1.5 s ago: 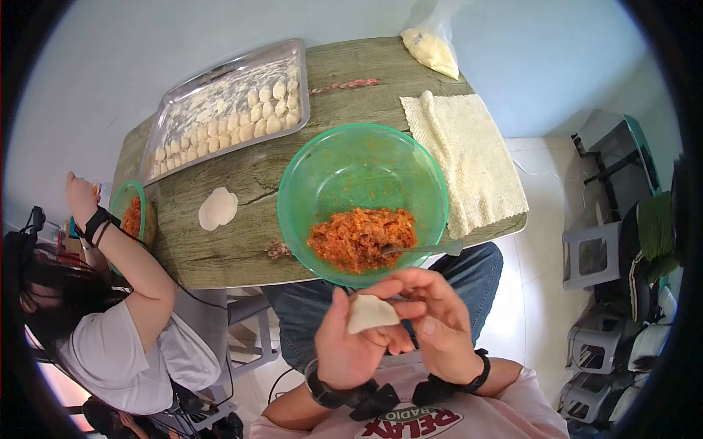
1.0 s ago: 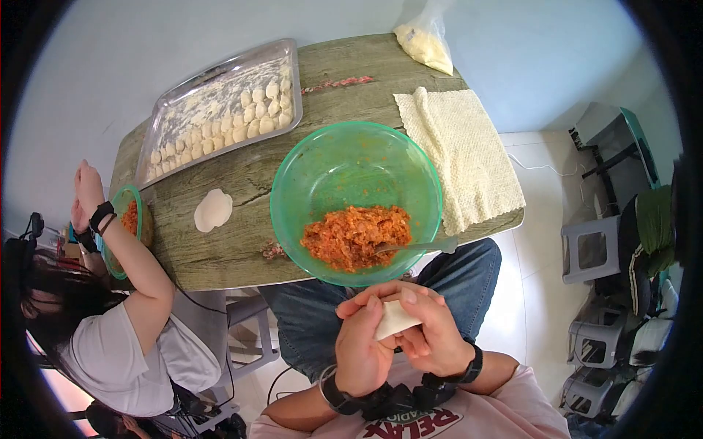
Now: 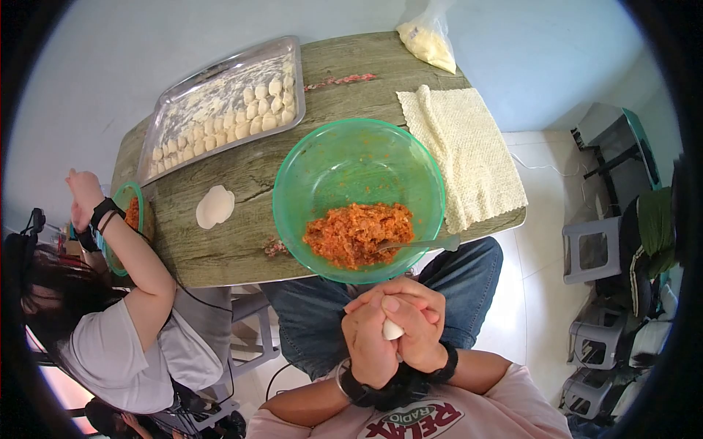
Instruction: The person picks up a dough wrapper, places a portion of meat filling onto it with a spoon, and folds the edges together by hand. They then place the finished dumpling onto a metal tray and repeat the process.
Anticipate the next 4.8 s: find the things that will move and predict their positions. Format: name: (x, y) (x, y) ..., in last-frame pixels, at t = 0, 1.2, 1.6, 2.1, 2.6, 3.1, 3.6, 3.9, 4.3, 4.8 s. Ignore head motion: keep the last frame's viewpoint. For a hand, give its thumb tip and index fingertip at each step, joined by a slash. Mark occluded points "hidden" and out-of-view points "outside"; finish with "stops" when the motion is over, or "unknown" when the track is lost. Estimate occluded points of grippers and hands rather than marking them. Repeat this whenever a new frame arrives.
folded dumpling: (392, 328) (391, 333) (398, 325) (391, 319) (380, 325) (342, 312) (393, 321) (398, 317) (395, 332) (388, 309)
left hand: (402, 303)/(408, 301) (435, 373)/(407, 280) (389, 332)/(385, 322) (388, 340)/(382, 299) (349, 313)/(391, 268) (305, 291)/(362, 279) (365, 297)/(402, 286) (371, 291)/(419, 288) (418, 322)/(418, 304) (395, 313)/(414, 283)
right hand: (389, 303)/(369, 301) (398, 349)/(385, 319) (391, 340)/(393, 312) (390, 337)/(390, 308) (385, 346)/(378, 308) (399, 332)/(402, 293) (405, 296)/(373, 286) (400, 292)/(370, 293) (391, 304)/(373, 305) (432, 288)/(373, 278)

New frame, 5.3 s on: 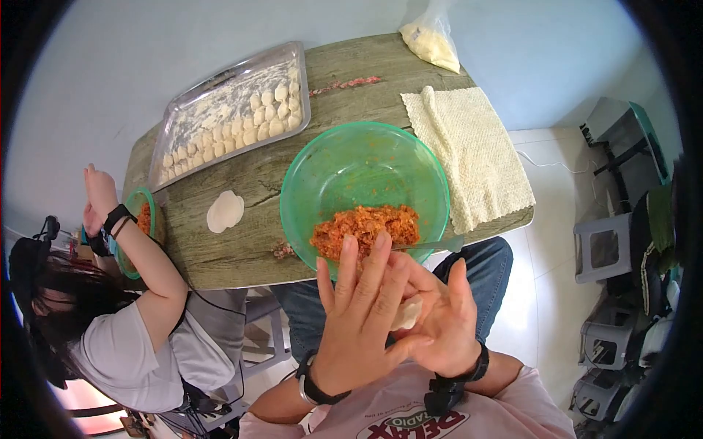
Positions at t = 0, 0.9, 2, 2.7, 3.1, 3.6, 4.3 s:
folded dumpling: (406, 314) (232, 129) hidden hidden hidden (240, 106) (240, 106)
left hand: (432, 334)/(407, 265) (220, 127)/(242, 118) (240, 107)/(232, 109) (242, 112)/(237, 113) (230, 103)/(227, 102) (269, 184)/(268, 172) (234, 217)/(219, 200)
right hand: (463, 259)/(381, 255) (529, 224)/(519, 201) (493, 206)/(506, 188) (492, 209)/(499, 192) (489, 206)/(499, 191) unknown

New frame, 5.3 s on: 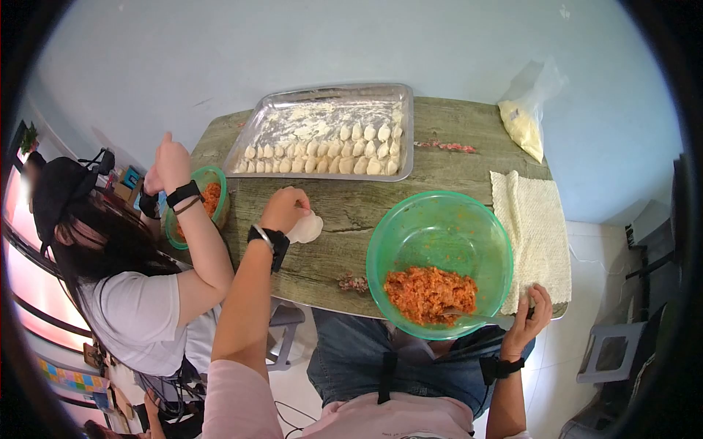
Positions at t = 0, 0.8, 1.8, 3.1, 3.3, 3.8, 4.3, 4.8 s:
round dough wrapper: (306, 226) (337, 257) (390, 329) hidden hidden (401, 328) (426, 327) (430, 332)
metal fork: (479, 317) (479, 317) (479, 319) (471, 313) (465, 314) (481, 303) (500, 307) (461, 352)
portion of orange meat filling: hidden hidden hidden hidden hidden (442, 303) (462, 302) (428, 333)
left hand: (304, 212)/(302, 208) (309, 252)/(323, 237) (369, 321)/(386, 306) unknown

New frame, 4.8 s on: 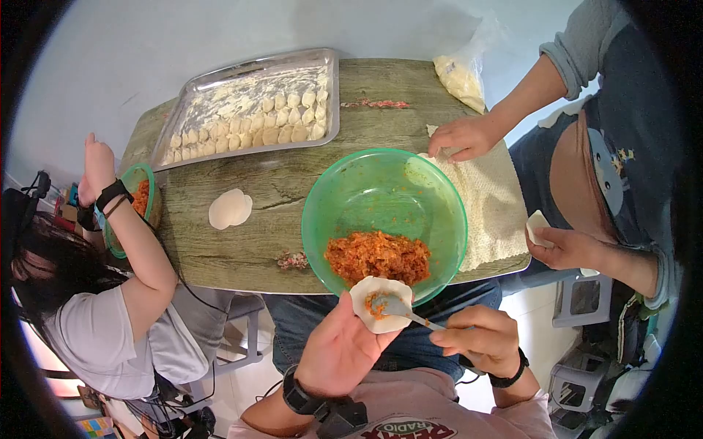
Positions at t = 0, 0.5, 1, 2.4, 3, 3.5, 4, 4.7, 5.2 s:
round dough wrapper: (380, 304) (381, 307) (386, 312) (348, 311) (349, 311) (321, 318) (324, 323) (367, 318) (389, 318)
metal fork: (422, 320) (425, 335) (438, 339) (447, 287) (429, 298) (411, 296) (420, 290) (437, 306) (433, 330)
portion of orange meat filling: (378, 305) (381, 308) (385, 314) (348, 312) (350, 313) (321, 320) (324, 324) (367, 318) (389, 319)
left hand: (344, 291)/(382, 276) (353, 301)/(387, 283) (358, 304)/(392, 288) (314, 307)/(347, 287) (318, 307)/(348, 287) (284, 313)/(318, 295) (293, 318)/(324, 300) (335, 314)/(367, 295) (358, 310)/(391, 295)
right hand: (440, 353)/(436, 339) (448, 371)/(448, 354) (458, 373)/(458, 355) (460, 302)/(460, 289) (435, 305)/(438, 300) (427, 298)/(422, 295) (442, 288)/(434, 290) (486, 297)/(463, 302) (468, 355)/(465, 336)

